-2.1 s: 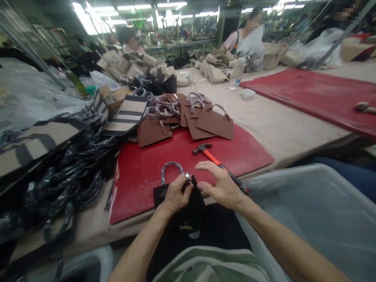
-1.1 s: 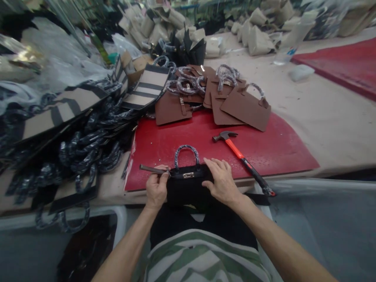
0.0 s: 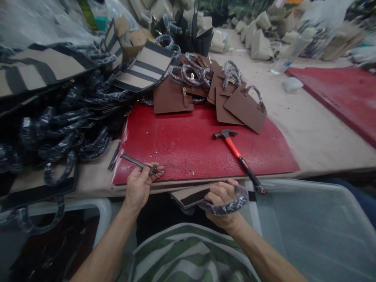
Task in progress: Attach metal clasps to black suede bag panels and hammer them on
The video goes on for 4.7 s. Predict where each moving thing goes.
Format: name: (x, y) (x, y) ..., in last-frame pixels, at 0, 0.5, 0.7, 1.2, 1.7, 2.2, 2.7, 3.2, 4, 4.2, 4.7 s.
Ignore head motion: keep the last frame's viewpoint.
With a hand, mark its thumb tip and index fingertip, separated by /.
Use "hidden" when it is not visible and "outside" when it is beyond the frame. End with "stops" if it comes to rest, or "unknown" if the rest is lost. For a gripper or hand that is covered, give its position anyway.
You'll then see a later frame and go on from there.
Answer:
black suede bag panel with beige striped reverse: (199, 197) (211, 214) (211, 216) (212, 215) (211, 217) (205, 185) (193, 177) (190, 180) stops
metal pronged punch tool: (141, 164) (146, 165) (147, 167) (149, 167) (150, 167) (148, 166) (160, 175) (163, 183) (158, 162) (156, 162) (152, 158)
left hand: (150, 165)/(151, 165) (160, 170)/(158, 168) (162, 171)/(159, 168) (163, 171)/(160, 168) (164, 171)/(161, 168) (160, 170)/(159, 168) (169, 180)/(172, 175) (173, 189)/(176, 185) (169, 166)/(172, 163) (167, 167)/(171, 164) (164, 162)/(166, 159)
right hand: (207, 195)/(204, 197) (234, 225)/(228, 231) (233, 227)/(229, 234) (234, 228)/(231, 233) (236, 231)/(233, 238) (218, 174)/(217, 173) (191, 173)/(193, 163) (185, 181)/(185, 162) (180, 181)/(184, 159) stops

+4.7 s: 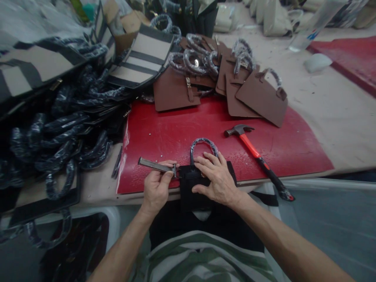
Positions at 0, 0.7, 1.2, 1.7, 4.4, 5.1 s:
black suede bag panel with beige striped reverse: (202, 186) (203, 188) (203, 188) (203, 187) (333, 6) (204, 143)
metal pronged punch tool: (157, 166) (170, 166) (151, 189) (165, 199) (153, 152) (153, 152)
left hand: (171, 170)/(174, 166) (180, 172)/(184, 169) (166, 192)/(168, 187) (174, 202)/(177, 197) unknown
right hand: (191, 190)/(193, 165) (191, 191)/(193, 164) (192, 190)/(194, 164) (189, 190)/(187, 166) outside (228, 192)/(225, 192)

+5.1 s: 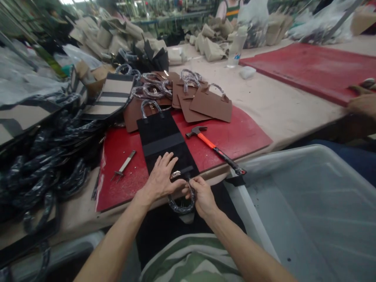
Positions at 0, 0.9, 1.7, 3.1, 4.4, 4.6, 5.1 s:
metal pronged punch tool: (125, 165) (125, 165) (125, 165) (124, 151) (165, 150) (165, 151) (172, 158)
left hand: (183, 179)/(178, 158) (183, 180)/(180, 159) (183, 179)/(180, 159) (133, 156)/(129, 160) (175, 156)/(172, 153) (175, 157)/(173, 154) (179, 164)/(179, 160)
right hand: (189, 179)/(190, 182) (182, 169)/(179, 167) (185, 170)/(182, 171) (185, 170)/(183, 173) (182, 169)/(182, 172) (181, 169)/(181, 172) (183, 174)/(185, 180)

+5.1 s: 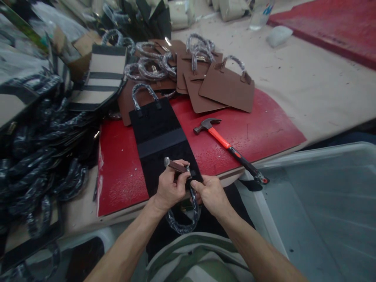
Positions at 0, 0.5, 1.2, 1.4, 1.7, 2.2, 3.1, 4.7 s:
metal pronged punch tool: (177, 166) (188, 175) (191, 175) (192, 173) (192, 174) (192, 174) (190, 172) hidden
claw hammer with orange and black handle: (229, 147) (229, 147) (230, 148) (230, 155) (305, 146) hidden (236, 157) (212, 164)
left hand: (186, 172)/(186, 166) (192, 177)/(191, 175) (194, 177)/(197, 175) stops
right hand: (191, 182)/(193, 189) (194, 182)/(197, 193) (232, 157)/(232, 152) (223, 157)/(222, 155) (266, 159)/(266, 174) (297, 230)/(294, 235) (221, 167)/(220, 164) (79, 277)/(92, 227)

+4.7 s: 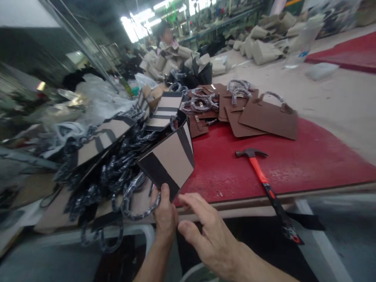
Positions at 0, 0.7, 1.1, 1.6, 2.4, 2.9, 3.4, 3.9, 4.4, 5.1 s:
black suede bag panel with beige striped reverse: hidden (158, 157) (157, 158) (154, 159) (157, 158) (160, 156) (190, 155) (214, 155) stops
claw hammer with orange and black handle: (266, 184) (266, 184) (266, 184) (266, 184) (266, 184) (266, 184) (285, 178) (293, 169) (296, 172) (296, 172)
right hand: (183, 221)/(178, 201) (217, 196)/(216, 193) (227, 193)/(226, 191) unknown

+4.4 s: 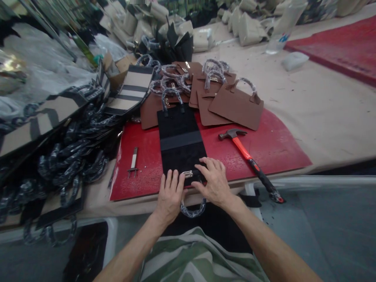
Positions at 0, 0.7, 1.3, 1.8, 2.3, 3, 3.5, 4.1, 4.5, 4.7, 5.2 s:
metal pronged punch tool: (134, 161) (133, 157) (141, 163) (147, 168) (179, 160) (189, 163) (193, 167) (199, 168) (202, 166) stops
claw hammer with orange and black handle: (249, 160) (249, 160) (249, 160) (249, 160) (249, 160) (249, 160) (249, 160) (249, 160) (247, 164) (247, 166) (267, 172)
left hand: (184, 189)/(184, 174) (139, 159)/(133, 162) (146, 162)/(142, 160) (159, 173)/(159, 167) (190, 165)/(189, 162) (199, 169)/(198, 166) (202, 171)/(202, 168) (204, 172)/(205, 167) (206, 172)/(208, 166) (205, 172)/(208, 168) (205, 172)/(208, 169)
right hand: (193, 181)/(195, 166) (190, 179)/(195, 162) (190, 179)/(195, 163) (193, 179)/(205, 162) (203, 189)/(210, 181) (201, 191)/(200, 191) (201, 194)/(199, 198) (227, 185)/(225, 180) (244, 166)/(245, 164) (238, 162)/(240, 165) (267, 180)/(282, 194)

